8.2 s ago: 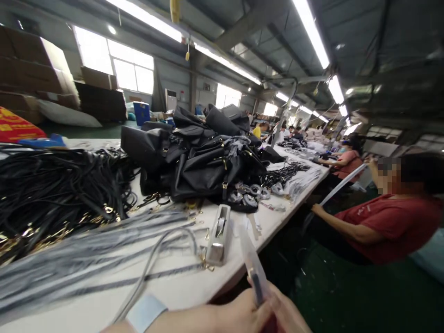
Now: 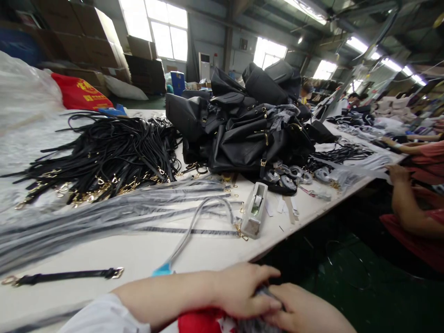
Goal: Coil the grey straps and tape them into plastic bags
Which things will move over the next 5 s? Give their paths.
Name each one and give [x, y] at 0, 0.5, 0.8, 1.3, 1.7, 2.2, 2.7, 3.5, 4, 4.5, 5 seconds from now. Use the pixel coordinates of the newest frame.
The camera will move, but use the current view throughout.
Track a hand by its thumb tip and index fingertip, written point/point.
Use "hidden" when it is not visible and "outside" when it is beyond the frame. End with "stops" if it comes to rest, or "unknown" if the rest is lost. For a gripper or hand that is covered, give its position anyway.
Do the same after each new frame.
grey strap in clear plastic sleeve: [264, 305] [260, 300] [250, 295] [256, 302] [261, 308] [246, 312] [243, 309] [245, 310] [252, 328] [252, 325] [250, 325]
white paper strip: hidden hidden hidden [276, 204] [284, 204] [293, 220] [261, 300] [259, 304] [261, 290] [261, 289] [258, 290]
left hand: [274, 302]/[279, 271] [259, 301]/[257, 307] [258, 302]/[258, 306] [256, 297]/[257, 303] [256, 297]/[257, 306] [253, 282]/[255, 295] [252, 271]/[251, 285] [255, 274]/[257, 287] [263, 295]/[248, 308] [259, 296]/[251, 311] [253, 294]/[251, 308]
right hand: [271, 320]/[265, 316] [266, 281]/[265, 279] [268, 212]/[269, 209] [279, 216]/[283, 216] [283, 219]/[285, 222] [296, 236]/[296, 224] [288, 296]/[284, 304] [264, 313]/[257, 310] [260, 273]/[267, 292] [263, 277]/[254, 282] [258, 272]/[257, 282]

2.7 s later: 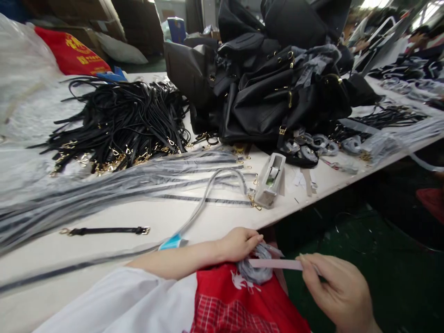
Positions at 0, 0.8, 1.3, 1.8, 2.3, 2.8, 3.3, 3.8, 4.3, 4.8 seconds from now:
grey strap in clear plastic sleeve: [255, 265] [258, 268] [264, 282] [264, 280] [262, 279] [262, 278] [260, 273] [260, 242] [254, 245] [252, 234]
white paper strip: [275, 264] [273, 267] [274, 254] [274, 253] [270, 253] [270, 247] [262, 253] [267, 229] [266, 237] [254, 224]
left hand: [265, 237]/[263, 248] [268, 240]/[268, 249] [276, 258]/[262, 267] [272, 259]/[264, 270] [265, 256]/[263, 266] [266, 257]/[266, 250] [262, 264]/[263, 252] [268, 227]/[272, 228] [272, 230]/[268, 228] [264, 222]/[263, 222]
right hand: [304, 263]/[298, 269] [279, 275]/[271, 271] [273, 239]/[279, 255] [276, 243]/[266, 245] [271, 238]/[269, 246] [266, 252]/[269, 255] [267, 248]/[270, 256] [278, 250]/[267, 228] [279, 244]/[265, 234] [287, 201]/[283, 198]

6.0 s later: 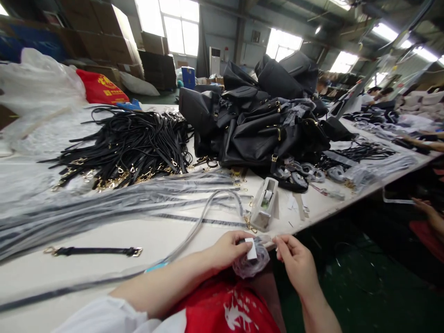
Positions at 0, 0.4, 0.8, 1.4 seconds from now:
grey strap in clear plastic sleeve: [251, 258] [250, 253] [251, 252] [255, 234]
white paper strip: [250, 248] [252, 243] [254, 242] [252, 231]
piece of clear tape: [267, 242] [254, 249] [254, 245] hidden
left hand: [257, 247]/[259, 244] [257, 239]/[257, 234] [257, 231]/[258, 243] [252, 219]/[258, 226]
right hand: [273, 242]/[272, 251] [254, 252]/[256, 270] [254, 249]/[261, 272] [254, 243]/[254, 256]

